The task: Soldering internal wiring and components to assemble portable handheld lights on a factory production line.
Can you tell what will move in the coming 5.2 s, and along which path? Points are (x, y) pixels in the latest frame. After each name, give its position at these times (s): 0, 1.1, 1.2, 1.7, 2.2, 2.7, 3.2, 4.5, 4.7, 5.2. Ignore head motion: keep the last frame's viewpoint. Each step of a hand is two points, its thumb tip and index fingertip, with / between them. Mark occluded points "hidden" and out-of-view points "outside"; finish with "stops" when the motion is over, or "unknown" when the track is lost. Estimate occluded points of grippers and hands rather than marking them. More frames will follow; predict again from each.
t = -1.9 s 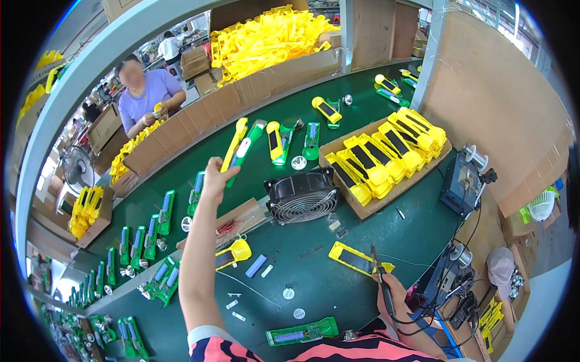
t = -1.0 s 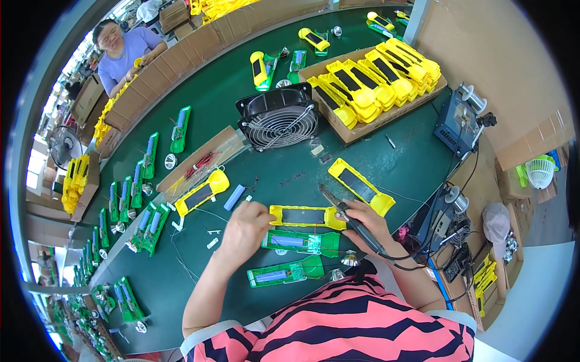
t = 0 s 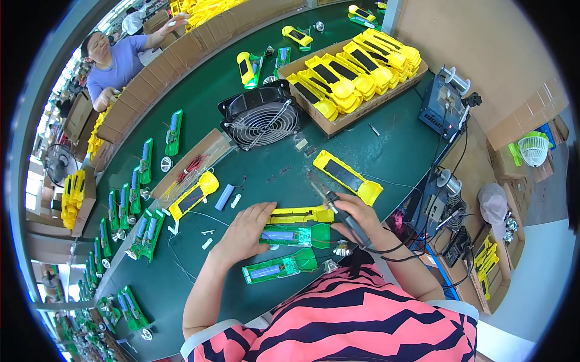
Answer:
soldering iron: (345, 217) (372, 209) (372, 206) (374, 195) (375, 200) (371, 200) (345, 226) (323, 221) (325, 220) (337, 227)
yellow light cover with solar panel: (346, 177) (346, 177) (346, 177) (346, 177) (346, 177) (338, 171) (291, 223) (281, 242) (283, 242) (287, 241)
left hand: (266, 247)/(274, 205) (270, 238)/(263, 227) (268, 239)/(261, 228) unknown
right hand: (334, 226)/(336, 204) (360, 211)/(365, 195) (362, 206)/(368, 191) (363, 198)/(370, 183) (363, 200)/(369, 185) (364, 196)/(366, 187) (331, 230)/(327, 218) (307, 231)/(305, 225) (308, 230)/(307, 225) (323, 232)/(323, 222)

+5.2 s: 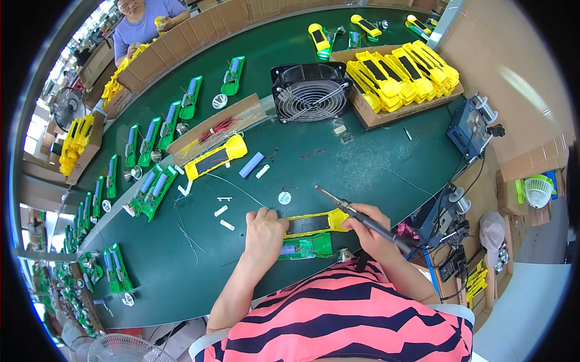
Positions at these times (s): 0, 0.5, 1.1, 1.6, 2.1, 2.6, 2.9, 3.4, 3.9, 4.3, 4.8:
soldering iron: (362, 218) (361, 221) (345, 220) (364, 208) (358, 210) (345, 235) (325, 234) (341, 218) (369, 241) stops
yellow light cover with solar panel: (314, 224) (315, 224) (299, 224) (295, 224) (295, 225) (294, 223) (294, 223) (296, 208) stops
green light body with battery: (299, 248) (299, 248) (299, 248) (299, 248) (299, 248) (299, 248) (296, 246) (301, 233) stops
left hand: (280, 229)/(282, 230) (285, 223)/(287, 220) (307, 233)/(310, 229) (296, 231)/(297, 230) (296, 230)/(298, 228) (298, 229)/(299, 227) (301, 233)/(297, 223) (305, 240)/(306, 236) (301, 240)/(299, 238) stops
right hand: (347, 220)/(349, 211) (345, 234)/(350, 208) (334, 231)/(334, 208) (351, 215)/(350, 208) (345, 218)/(344, 210) (332, 251)/(336, 222) (318, 257)/(321, 222) (330, 236)/(332, 207) (354, 243)/(357, 232) (347, 242)/(350, 233) (353, 239)/(356, 229)

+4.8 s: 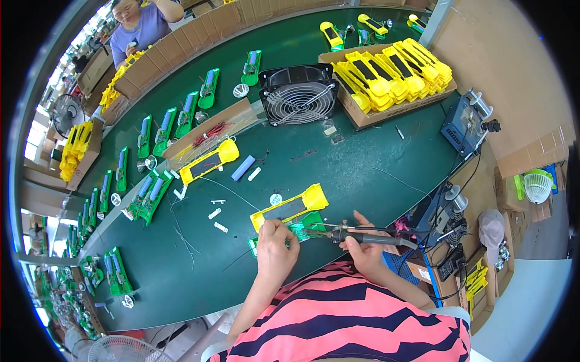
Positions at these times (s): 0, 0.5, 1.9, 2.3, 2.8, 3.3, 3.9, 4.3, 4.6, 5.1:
soldering iron: (361, 238) (367, 242) (364, 236) (361, 236) (364, 234) (398, 221) (410, 197) (407, 207) (403, 203) (401, 204)
yellow light cover with solar panel: (289, 208) (289, 208) (289, 208) (289, 208) (289, 208) (293, 208) (290, 223) (190, 54) (200, 65) (208, 61)
green light body with battery: (289, 233) (287, 233) (290, 233) (291, 232) (290, 233) (294, 235) (306, 229) (201, 51) (209, 62) (217, 63)
green light body with battery: (208, 89) (208, 89) (208, 89) (208, 89) (208, 89) (208, 89) (208, 89) (208, 89) (208, 89) (242, 57)
left hand: (290, 241)/(288, 238) (281, 246)/(271, 251) (292, 250)/(298, 240) (293, 251)/(299, 240) (292, 250)/(297, 240) (270, 223)/(268, 208) (283, 254)/(270, 245) (201, 92)/(183, 83) (213, 88)/(194, 85) (245, 79)/(232, 59)
right hand: (346, 240)/(348, 230) (350, 243)/(354, 234) (345, 237)/(349, 232) (343, 238)/(347, 231) (348, 234)/(349, 228) (381, 217)/(384, 206) (400, 187)/(405, 178) (398, 198)/(404, 191) (396, 201)/(401, 196) (393, 199)/(400, 194)

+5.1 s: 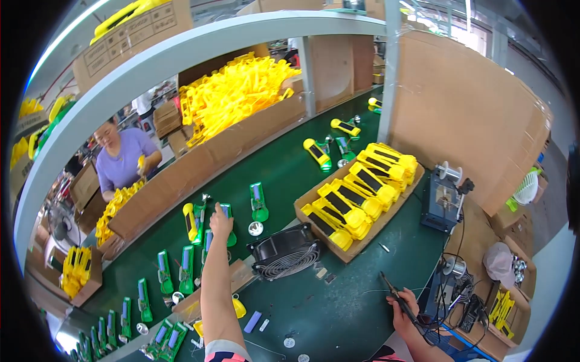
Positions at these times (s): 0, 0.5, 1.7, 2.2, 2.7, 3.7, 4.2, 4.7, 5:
soldering iron: (401, 303) (385, 227) (380, 332) (366, 326) (365, 324) (355, 332) (348, 334) (348, 330) (374, 334)
green light body with battery: (227, 224) (188, 283) outside stops
yellow light cover with solar panel: hidden hidden (344, 321) (328, 320) (323, 325) (314, 349) (315, 348) (313, 347) (326, 346)
left hand: (231, 220)/(215, 201) (197, 271)/(163, 243) outside/(304, 348) (324, 350)/(320, 340) (328, 346)/(323, 336) (290, 355)/(290, 355) (289, 357)/(291, 353) (289, 355)/(290, 353) (294, 354)/(294, 352)
right hand: (394, 301)/(398, 296) (373, 229)/(379, 211) (369, 334)/(370, 324) (358, 327)/(354, 321) (356, 327)/(354, 317) (345, 339)/(344, 334) (335, 340)/(335, 336) (339, 337)/(337, 333) (364, 340)/(362, 331)

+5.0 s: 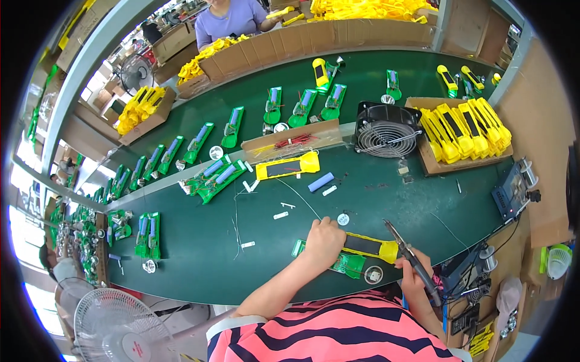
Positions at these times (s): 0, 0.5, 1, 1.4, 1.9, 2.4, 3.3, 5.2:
soldering iron: (413, 260) (408, 259) (403, 259) (401, 256) (399, 255) (415, 255) (402, 251) (382, 237)
yellow light cover with solar panel: (367, 247) (366, 245) (363, 245) (360, 243) (359, 245) (342, 239) (340, 241) (346, 235)
left hand: (331, 242)/(332, 240) (328, 240)/(330, 238) (340, 265)/(341, 237) (335, 261)/(335, 253) (345, 271)/(354, 260) (344, 246)/(347, 243) (344, 246)/(346, 245) (351, 242)/(346, 238)
right hand: (402, 260)/(406, 250) (389, 267)/(393, 247) (387, 267)/(391, 248) (386, 265)/(393, 245) (383, 263)/(388, 244) (396, 254)/(397, 249) (387, 253)/(388, 247) (377, 233)/(375, 219)

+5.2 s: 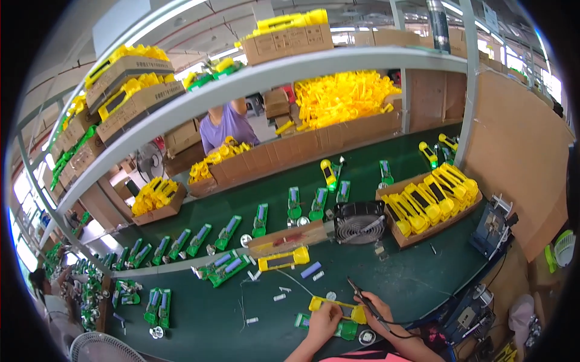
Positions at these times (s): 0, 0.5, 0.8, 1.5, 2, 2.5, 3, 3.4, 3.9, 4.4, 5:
soldering iron: (370, 306) (374, 311) (374, 307) (374, 311) (384, 313) (376, 313) (370, 311) (369, 311) (364, 326) (359, 331) (368, 311)
green light body with battery: (328, 327) (328, 327) (328, 327) (328, 327) (328, 327) (328, 327) (328, 327) (328, 327) (330, 327) (330, 328) (337, 316)
yellow light cover with solar panel: (338, 310) (343, 315) (339, 310) (341, 314) (347, 314) (339, 313) (339, 314) (338, 313) (342, 315) (344, 314) (347, 299)
left hand: (343, 315)/(338, 312) (343, 318)/(336, 318) (316, 308)/(313, 309) (341, 317)/(339, 316) (318, 315)/(319, 312) (317, 309)/(318, 309) (318, 309)/(319, 311) (318, 309)/(319, 310) (314, 311)/(317, 311) (313, 310)/(315, 311) (334, 323)/(338, 316)
right hand: (364, 304)/(361, 293) (368, 310)/(366, 299) (364, 304)/(362, 294) (367, 310)/(365, 297) (374, 315)/(376, 300) (363, 315)/(363, 311) (358, 312)/(358, 309) (356, 312)/(356, 309) (351, 335)/(358, 316) (343, 344)/(350, 319) (361, 326)/(360, 300)

